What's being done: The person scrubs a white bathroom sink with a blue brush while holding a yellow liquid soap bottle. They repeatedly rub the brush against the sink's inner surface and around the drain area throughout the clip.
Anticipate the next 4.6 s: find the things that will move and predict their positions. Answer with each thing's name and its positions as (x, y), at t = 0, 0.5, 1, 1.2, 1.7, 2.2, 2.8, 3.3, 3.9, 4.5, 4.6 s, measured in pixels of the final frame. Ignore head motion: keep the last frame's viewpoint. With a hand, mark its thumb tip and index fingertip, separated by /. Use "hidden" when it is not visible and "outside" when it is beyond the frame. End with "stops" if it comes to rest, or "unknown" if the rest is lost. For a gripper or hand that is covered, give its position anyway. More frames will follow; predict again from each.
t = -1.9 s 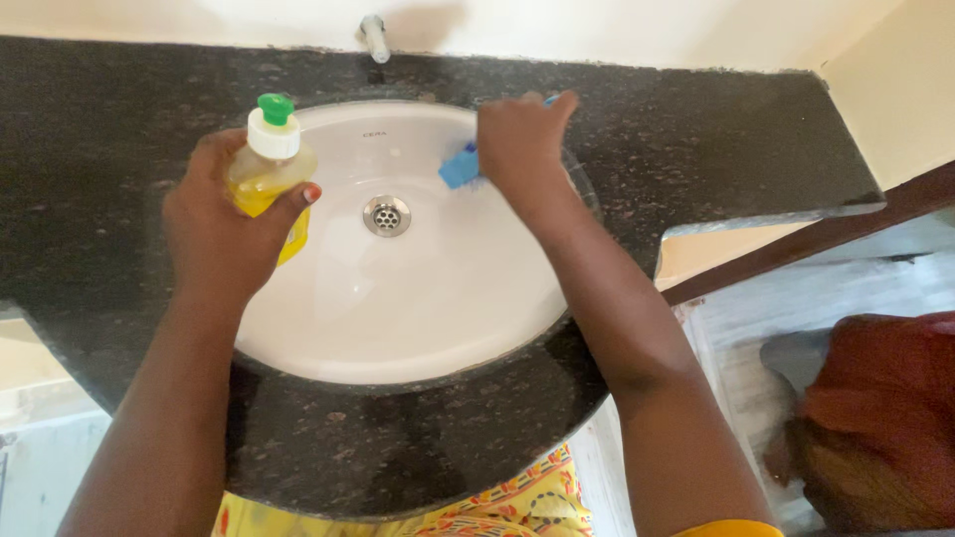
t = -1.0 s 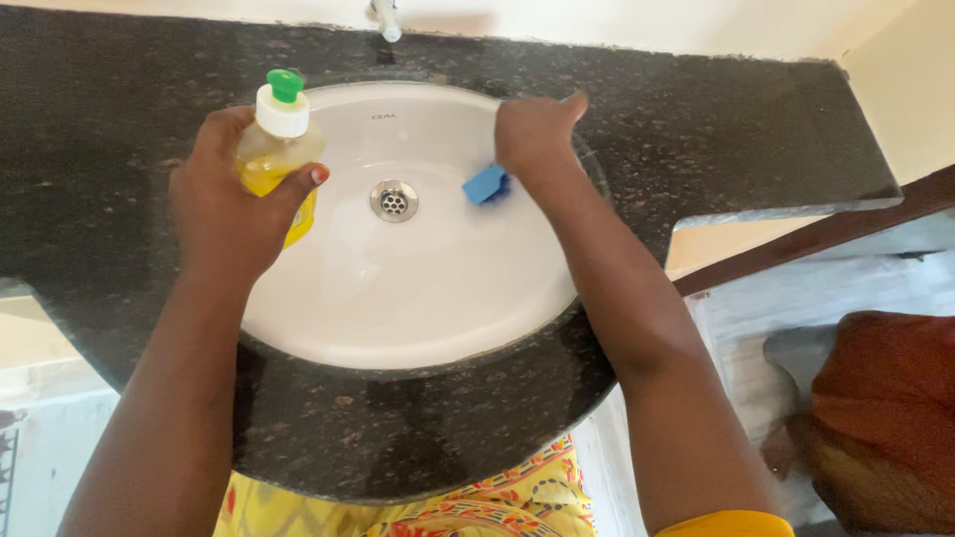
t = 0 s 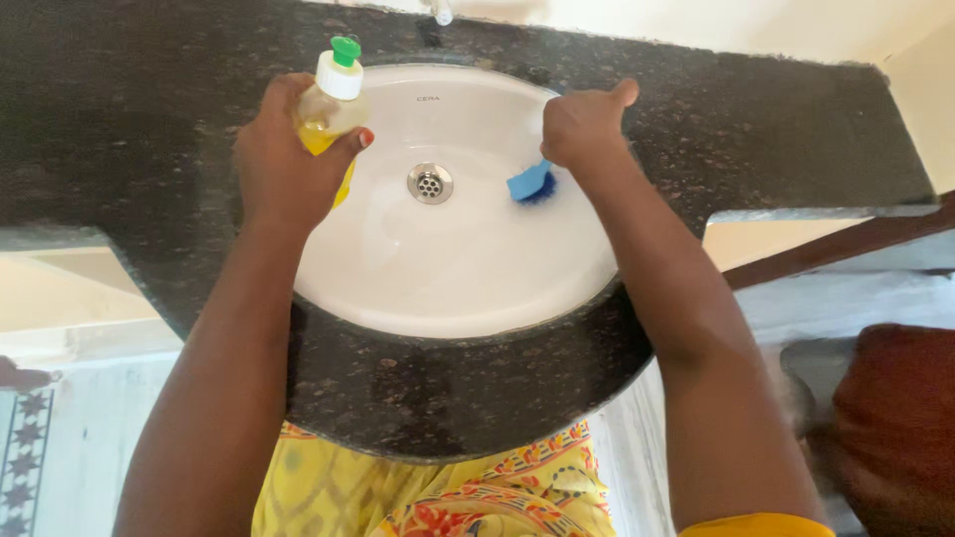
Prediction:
blue scrub brush: (540, 173) (559, 164) (556, 205) (499, 272) (470, 262) (458, 214) (399, 259) (408, 220) (362, 209) (378, 184) (364, 205)
right hand: (556, 147)/(567, 145) (567, 158)/(585, 150) (566, 199)/(587, 200) (516, 256)/(536, 259) (484, 242)/(508, 243) (473, 212)/(494, 210) (424, 239)/(446, 242) (428, 214)/(445, 219) (396, 214)/(401, 217) (410, 188)/(405, 187) (400, 198)/(390, 194)

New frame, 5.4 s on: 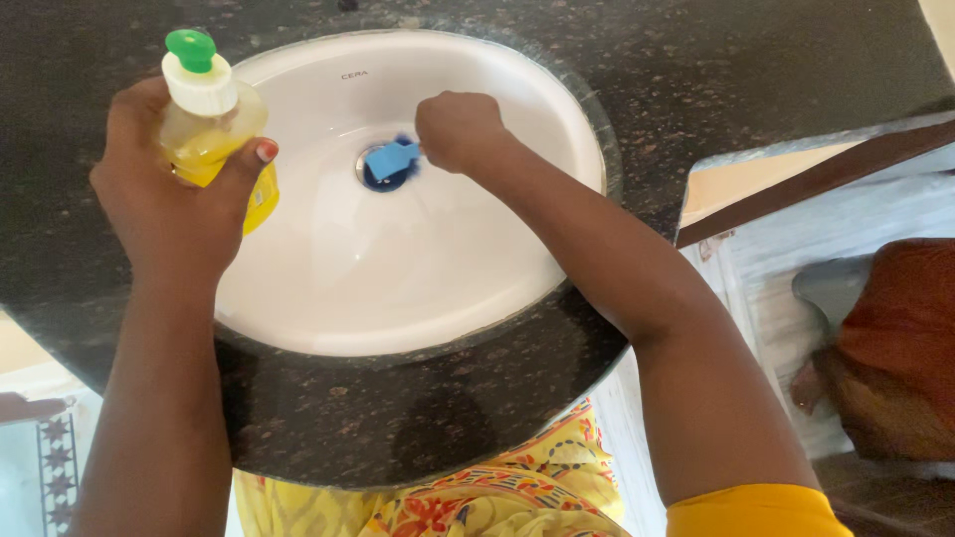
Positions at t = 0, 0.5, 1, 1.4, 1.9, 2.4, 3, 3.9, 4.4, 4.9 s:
yellow liquid soap bottle: (215, 134) (218, 135) (218, 134) (219, 137) (222, 135) (211, 131) (208, 141) (169, 128) (129, 114) (150, 109)
blue scrub brush: (407, 154) (388, 162) (406, 154) (403, 135) (417, 139) (396, 127) (349, 235) (383, 140) (388, 244) (360, 216)
left hand: (265, 150)/(180, 101) (266, 151)/(184, 101) (271, 150)/(188, 100) (267, 152)/(186, 103) (263, 158)/(186, 99) (247, 163)/(178, 111) (257, 157)/(177, 109) (226, 132)/(110, 71) (184, 108)/(72, 62) (219, 111)/(99, 62)
right hand: (422, 157)/(433, 153) (410, 154)/(422, 155) (415, 159)/(435, 153) (410, 135)/(425, 133) (433, 135)/(444, 128) (423, 127)/(429, 126) (399, 221)/(409, 224) (403, 146)/(402, 136) (411, 244)/(396, 230) (373, 243)/(357, 225)

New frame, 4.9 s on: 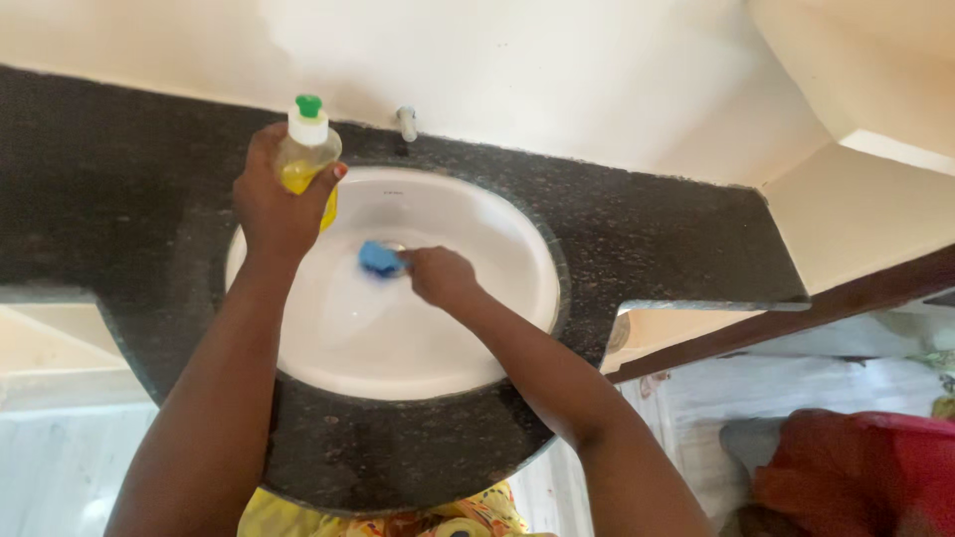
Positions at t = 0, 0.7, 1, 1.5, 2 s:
yellow liquid soap bottle: (309, 161) (320, 157) (328, 166) (334, 160) (337, 160)
blue scrub brush: (394, 263) (331, 292) (403, 235) (393, 250) (387, 254)
left hand: (348, 170)/(293, 131) (359, 167)/(299, 115) (369, 173)/(305, 115) (371, 170)/(312, 112) (368, 169)/(323, 119)
right hand: (400, 283)/(389, 270) (350, 301)/(334, 280) (415, 260)/(401, 241) (397, 267)/(388, 256) (393, 272)/(384, 258)

